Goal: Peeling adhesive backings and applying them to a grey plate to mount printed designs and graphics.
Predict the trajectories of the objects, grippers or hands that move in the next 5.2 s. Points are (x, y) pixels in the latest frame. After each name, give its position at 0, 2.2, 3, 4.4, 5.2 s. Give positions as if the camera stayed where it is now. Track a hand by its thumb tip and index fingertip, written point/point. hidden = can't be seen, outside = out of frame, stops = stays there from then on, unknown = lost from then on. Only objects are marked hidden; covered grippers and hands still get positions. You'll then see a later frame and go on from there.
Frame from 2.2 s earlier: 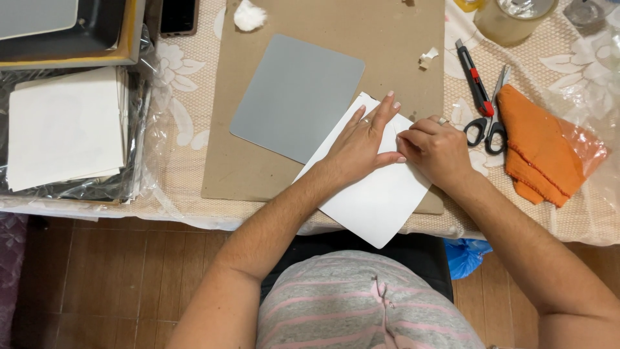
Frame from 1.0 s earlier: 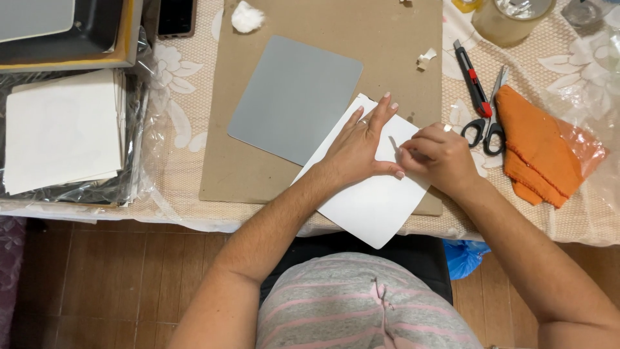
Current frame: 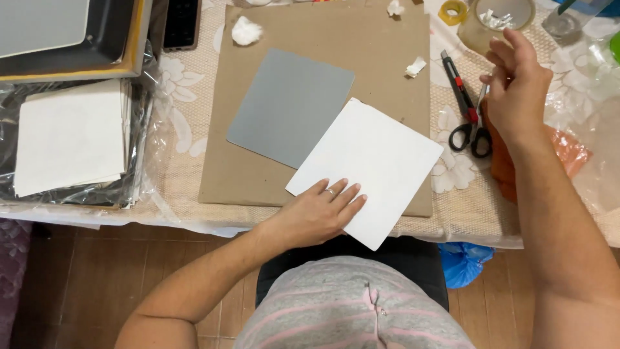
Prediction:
small white cotton wipe: (395, 9) hidden (313, 123) (330, 103) (322, 113)
left hand: (338, 220)/(358, 198) (304, 125)/(298, 80) (323, 155)/(308, 84) (318, 158)/(303, 78) (317, 157)/(303, 76)

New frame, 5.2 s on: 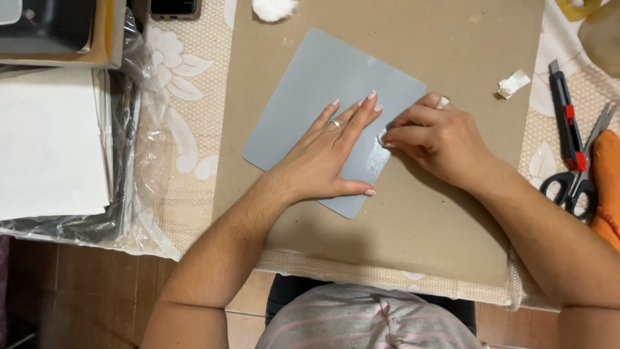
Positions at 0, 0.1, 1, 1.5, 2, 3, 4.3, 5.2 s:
grey rounded plate: (335, 121) (333, 123) (337, 123) (364, 126) (364, 125) (364, 122) (364, 123) (364, 136)
small white cotton wipe: (384, 140) (374, 159) (417, 121) (423, 161) (429, 152) (426, 162) (412, 160) (508, 115)
left hand: (373, 199)/(373, 97) (372, 198)/(372, 97) (384, 193)/(371, 93) (354, 182)/(399, 126) (393, 190)/(384, 119) (401, 206)/(435, 115) (404, 210)/(433, 111) (366, 94)/(390, 75)
right hand: (385, 150)/(385, 149) (382, 156)/(379, 154) (420, 131)/(422, 127) (427, 169)/(421, 157) (438, 158)/(432, 146) (425, 167)/(424, 165) (417, 167)/(420, 165) (509, 116)/(513, 115)

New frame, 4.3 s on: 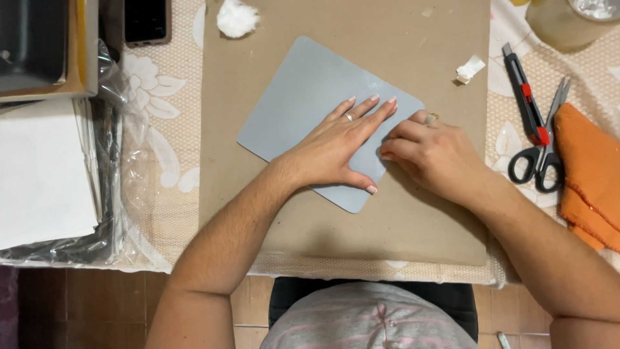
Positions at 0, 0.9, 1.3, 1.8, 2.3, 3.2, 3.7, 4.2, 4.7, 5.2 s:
grey rounded plate: (330, 123) (337, 136) (338, 108) (354, 149) (341, 143) stops
small white cotton wipe: (381, 153) (458, 102) (549, 77) (409, 133) (389, 151) (397, 152) (394, 151) (397, 135) (394, 133) (400, 144)
left hand: (377, 202)/(392, 106) (334, 96)/(354, 77) (316, 45)/(322, 41) (350, 146)/(335, 95) (391, 193)/(389, 106) stops
right hand: (386, 160)/(388, 157) (459, 102)/(463, 101) (560, 77)/(555, 73) (415, 135)/(413, 129) (401, 148)/(393, 145) (405, 149)/(398, 150) (405, 147)/(399, 147) (403, 143)/(396, 144) (403, 139)/(404, 136) (404, 148)/(409, 148)

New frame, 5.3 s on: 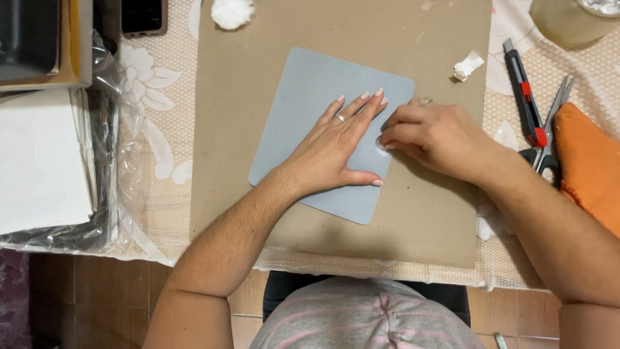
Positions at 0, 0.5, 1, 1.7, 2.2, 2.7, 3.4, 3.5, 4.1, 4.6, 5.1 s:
grey rounded plate: (332, 134) (333, 137) (332, 137) (332, 138) (319, 119) (327, 142) (324, 129) (321, 131) (321, 133) stops
small white cotton wipe: (382, 143) (385, 142) (387, 158) (411, 103) (467, 76) (392, 158) (377, 163) (368, 183) (368, 181) (367, 178) (376, 179)
left hand: (384, 189)/(381, 96) (385, 189)/(381, 97) (384, 191)/(379, 96) (290, 97)/(285, 91) (288, 156)/(275, 146) (370, 198)/(359, 107) (370, 202)/(379, 101) (370, 202)/(378, 100) (369, 204)/(378, 100) (365, 214)/(382, 102) (366, 214)/(381, 102)
right hand: (392, 143)/(396, 142) (393, 144)/(397, 143) (389, 154)/(394, 153) (423, 98)/(413, 91) (448, 88)/(460, 70) (394, 160)/(393, 151) (384, 168)/(381, 167) (378, 179)/(372, 179) (375, 179)/(371, 176) (371, 179)/(371, 172) (383, 178)/(379, 175)

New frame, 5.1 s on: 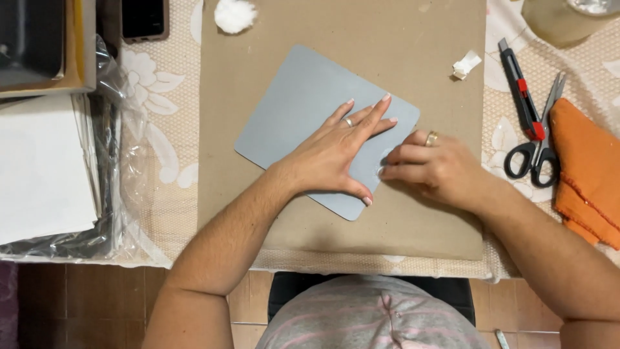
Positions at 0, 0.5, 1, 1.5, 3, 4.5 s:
small white cotton wipe: (382, 173) (388, 170) (387, 157) (378, 167) (385, 157) (416, 153)
left hand: (372, 207)/(387, 95) (373, 207)/(389, 95) (372, 207)/(388, 95) (372, 208)/(388, 95) (372, 207)/(388, 96) (280, 90)/(259, 78)
right hand: (388, 171)/(384, 168) (388, 174)/(384, 173) (388, 156)/(398, 155) (379, 166)/(386, 166) (381, 161)/(387, 160) (420, 123)/(420, 108)

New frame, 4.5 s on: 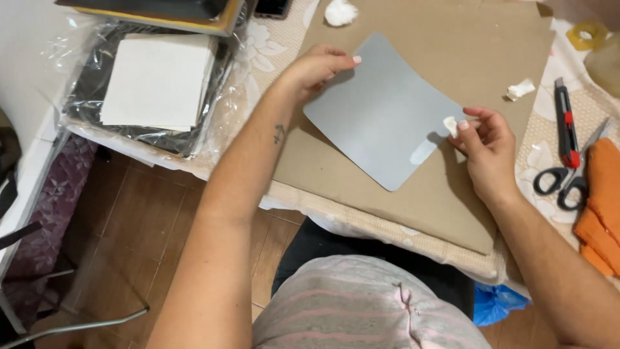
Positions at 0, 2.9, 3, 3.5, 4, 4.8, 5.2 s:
small white cotton wipe: (451, 126) (473, 110) (473, 108) (480, 36) stops
white paper sheet: (156, 82) (156, 82) (156, 82) (156, 82) (156, 82) (156, 82) (141, 68)
left hand: (360, 65)/(344, 59) outside outside (309, 139)/(318, 124) (298, 141)/(303, 125) (190, 121)/(168, 128) (146, 103)/(157, 97)
right hand: (463, 122)/(466, 113) (479, 118)/(489, 114) (477, 119)/(486, 111) (484, 57)/(492, 43) (515, 111)/(508, 158) (506, 168)/(507, 167) (564, 181)/(547, 213)

